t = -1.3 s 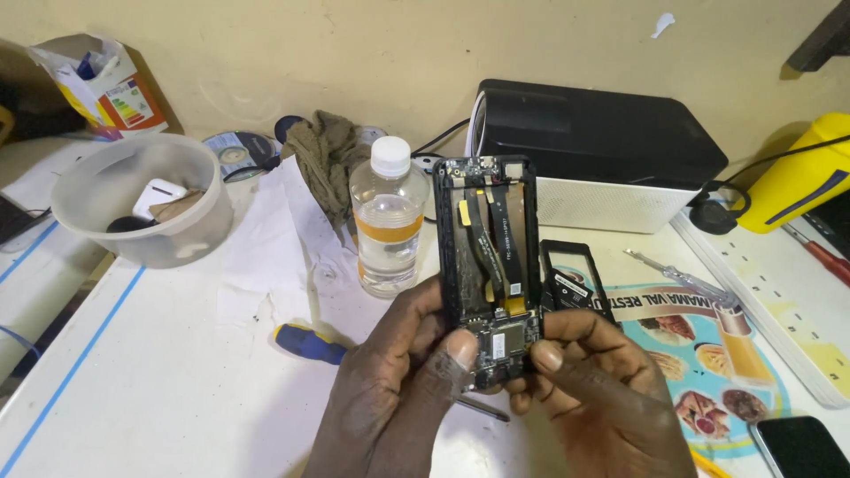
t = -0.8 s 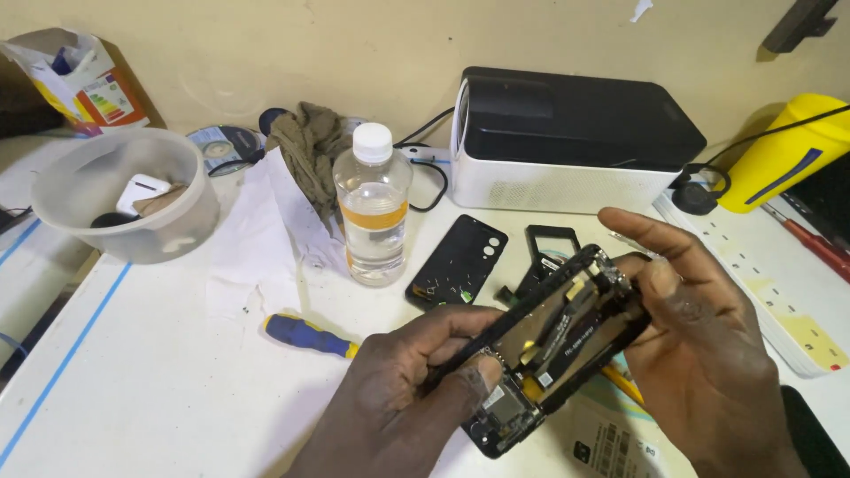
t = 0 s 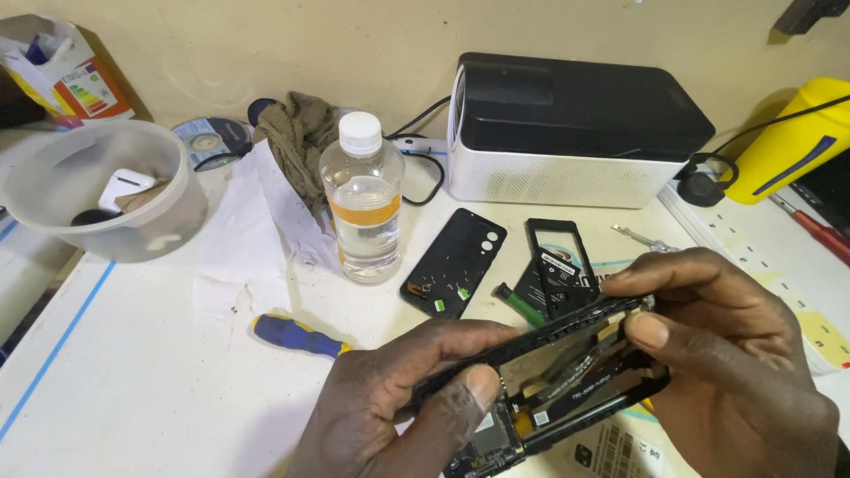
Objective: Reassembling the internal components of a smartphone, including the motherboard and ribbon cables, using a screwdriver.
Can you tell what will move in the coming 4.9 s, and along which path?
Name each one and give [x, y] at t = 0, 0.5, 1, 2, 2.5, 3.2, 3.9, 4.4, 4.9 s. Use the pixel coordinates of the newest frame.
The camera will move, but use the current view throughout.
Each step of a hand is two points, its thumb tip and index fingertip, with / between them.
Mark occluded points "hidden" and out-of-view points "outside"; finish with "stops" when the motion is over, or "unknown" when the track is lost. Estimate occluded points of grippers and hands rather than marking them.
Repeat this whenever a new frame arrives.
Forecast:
open black smartphone with exposed motherboard: [545, 382] [539, 391] [523, 397] [468, 391] [471, 394] [412, 330] [434, 346] [443, 365] [436, 369]
green precision screwdriver with black cap: [529, 312] [529, 312] [529, 312] [529, 312] [529, 312] [532, 318] [533, 321] [585, 275] [648, 315]
left hand: [488, 379]/[523, 339] [481, 347]/[516, 340] [489, 355]/[500, 360] [481, 349]/[460, 370] [462, 348]/[473, 309] [429, 298]/[431, 272] [501, 374]/[472, 288] [499, 371]/[505, 303] [497, 356]/[475, 294]
right hand: [642, 317]/[618, 284] [607, 327]/[594, 294] [590, 349]/[579, 311] [503, 354]/[496, 328] [513, 336]/[515, 329] [541, 310]/[541, 276] [557, 342]/[542, 319] [581, 316]/[569, 265] [573, 325]/[591, 303]

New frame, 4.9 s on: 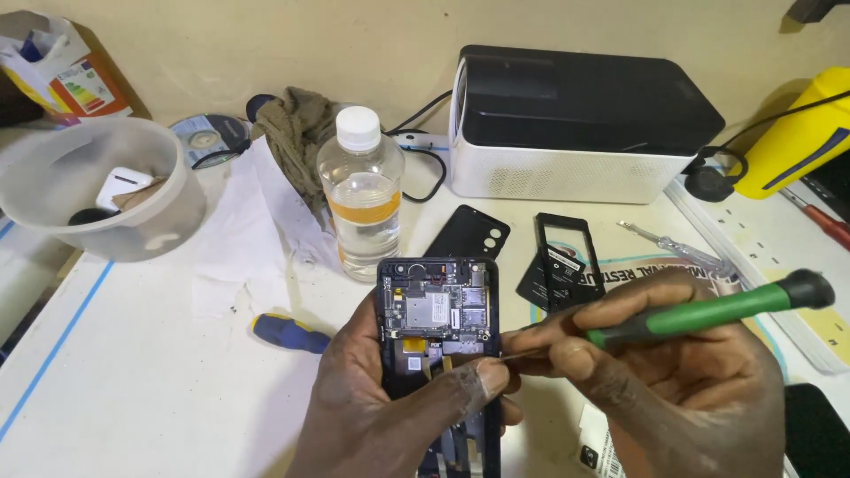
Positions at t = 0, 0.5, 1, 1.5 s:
green precision screwdriver with black cap: [671, 321] [658, 326] [657, 329] [650, 318]
left hand: [504, 359]/[481, 293] [496, 354]/[473, 285] [498, 359]/[477, 269] [499, 362]/[476, 278]
right hand: [583, 327]/[602, 304] [539, 330]/[583, 325] [549, 332]/[589, 324] [547, 333]/[586, 317]

